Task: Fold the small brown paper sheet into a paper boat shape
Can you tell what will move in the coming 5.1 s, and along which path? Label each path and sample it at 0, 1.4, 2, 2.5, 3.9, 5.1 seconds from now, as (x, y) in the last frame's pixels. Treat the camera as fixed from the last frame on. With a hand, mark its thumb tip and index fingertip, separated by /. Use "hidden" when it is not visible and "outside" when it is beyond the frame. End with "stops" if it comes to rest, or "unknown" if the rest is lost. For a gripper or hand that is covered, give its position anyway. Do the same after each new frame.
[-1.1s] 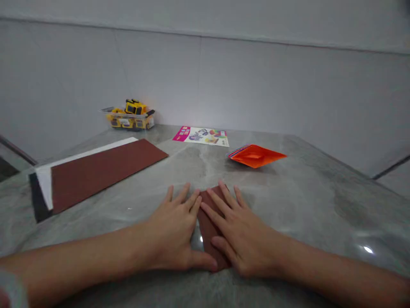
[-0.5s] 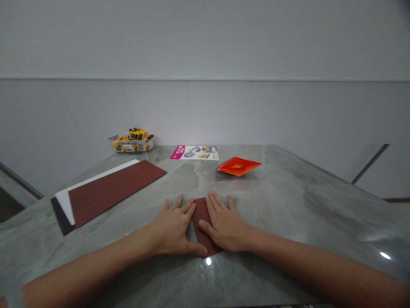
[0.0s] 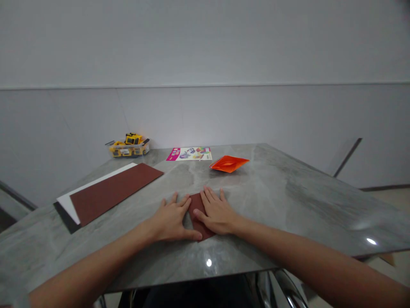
small folded brown paper: (203, 216) (203, 216) (207, 210) (201, 215) (192, 185) (192, 182)
right hand: (195, 211)/(201, 192) (209, 199)/(218, 196) (206, 189)/(214, 194) (200, 196)/(205, 207) (202, 193)/(204, 211) (200, 193)/(217, 216)

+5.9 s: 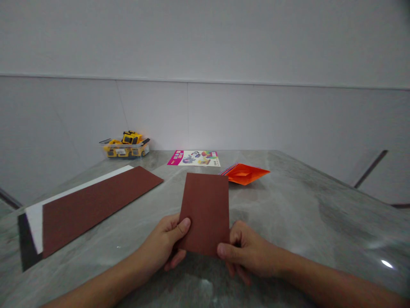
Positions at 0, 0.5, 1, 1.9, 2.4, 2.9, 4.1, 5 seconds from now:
small folded brown paper: (205, 213) (204, 213) (206, 217) (202, 207) (203, 208) (212, 199) (215, 217) (208, 223)
left hand: (195, 219)/(195, 237) (192, 220)/(193, 244) (193, 222)/(189, 251) (194, 219)/(194, 240) (194, 221)/(192, 246) (195, 229)/(199, 236) (207, 252)/(199, 273) (206, 259)/(194, 292)
right hand: (218, 249)/(237, 275) (217, 226)/(232, 262) (221, 220)/(232, 252) (224, 210)/(225, 221) (223, 210)/(228, 227) (221, 213)/(221, 234) (214, 250)/(206, 276) (219, 236)/(232, 278)

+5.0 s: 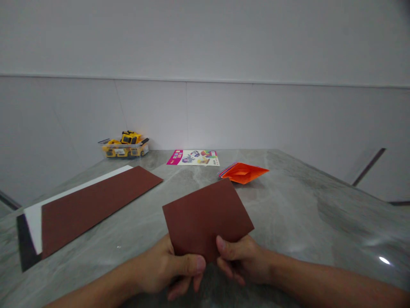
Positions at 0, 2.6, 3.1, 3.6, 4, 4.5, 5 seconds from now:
small folded brown paper: (208, 222) (272, 242) (333, 271) (218, 193) (201, 203) (199, 215) (202, 216)
left hand: (206, 257)/(194, 290) (259, 239)/(265, 224) (316, 257)/(328, 271) (224, 202)/(213, 191) (199, 204)/(199, 200) (191, 203)/(194, 206) (189, 204)/(196, 203)

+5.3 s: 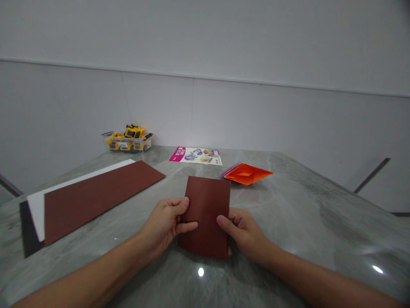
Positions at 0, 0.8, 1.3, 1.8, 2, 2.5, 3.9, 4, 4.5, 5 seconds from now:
small folded brown paper: (206, 216) (203, 269) (204, 292) (196, 281) (196, 281) (191, 273) (183, 271) (183, 272) (185, 271) (197, 216)
left hand: (192, 201)/(199, 202) (194, 228)/(176, 233) (199, 249)/(184, 254) (192, 237)/(196, 240) (191, 247)/(201, 246) (186, 240)/(191, 239) (182, 237)/(185, 235) (182, 239)/(185, 236) (182, 236)/(186, 234) (202, 239)/(202, 209)
right hand: (217, 218)/(217, 233) (229, 201)/(224, 233) (207, 254)/(225, 263) (203, 240)/(221, 253) (201, 238)/(219, 252) (202, 236)/(216, 254) (209, 256)/(229, 274) (209, 259)/(231, 277) (206, 246)/(234, 272) (214, 218)/(224, 242)

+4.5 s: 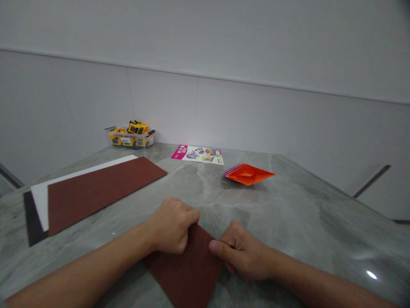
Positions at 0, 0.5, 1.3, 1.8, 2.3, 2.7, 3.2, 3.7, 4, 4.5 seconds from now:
small folded brown paper: (188, 266) (199, 214) (195, 218) (195, 218) (195, 218) (195, 218) (193, 214) (187, 203) (193, 208) (193, 219)
left hand: (184, 232)/(188, 230) (204, 236)/(204, 207) (201, 245)/(200, 215) (201, 245)/(201, 215) (202, 245)/(200, 216) (202, 245)/(201, 215) (196, 235)/(197, 200) (190, 198)/(177, 174) (188, 194)/(183, 191) (190, 190)/(187, 196)
right hand: (210, 242)/(236, 270) (216, 216)/(226, 240) (217, 233)/(223, 230) (214, 220)/(219, 221) (209, 201)/(211, 203) (207, 192)/(207, 193) (202, 194)/(204, 192) (203, 187)/(204, 185) (208, 184)/(210, 192) (205, 185)/(213, 205)

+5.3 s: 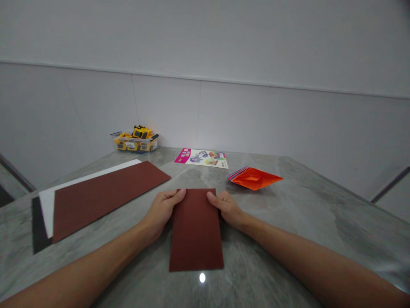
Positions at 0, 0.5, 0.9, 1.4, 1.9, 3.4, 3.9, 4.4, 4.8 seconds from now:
small folded brown paper: (196, 228) (195, 212) (193, 210) (187, 208) (185, 203) (185, 192) (185, 192) (191, 196) (192, 198)
left hand: (190, 190)/(192, 204) (191, 191)/(192, 198) (189, 190)/(189, 197) (184, 188)/(185, 192) (179, 184)/(181, 187) (194, 200)/(191, 206) (192, 198)/(189, 207) (196, 204)/(198, 203) (197, 208)/(200, 208)
right hand: (209, 194)/(216, 217) (206, 200)/(211, 216) (203, 201)/(205, 211) (200, 209)/(192, 209) (199, 211)/(194, 212) (200, 204)/(219, 216) (199, 203)/(219, 215) (207, 200)/(209, 200) (209, 198)/(212, 204)

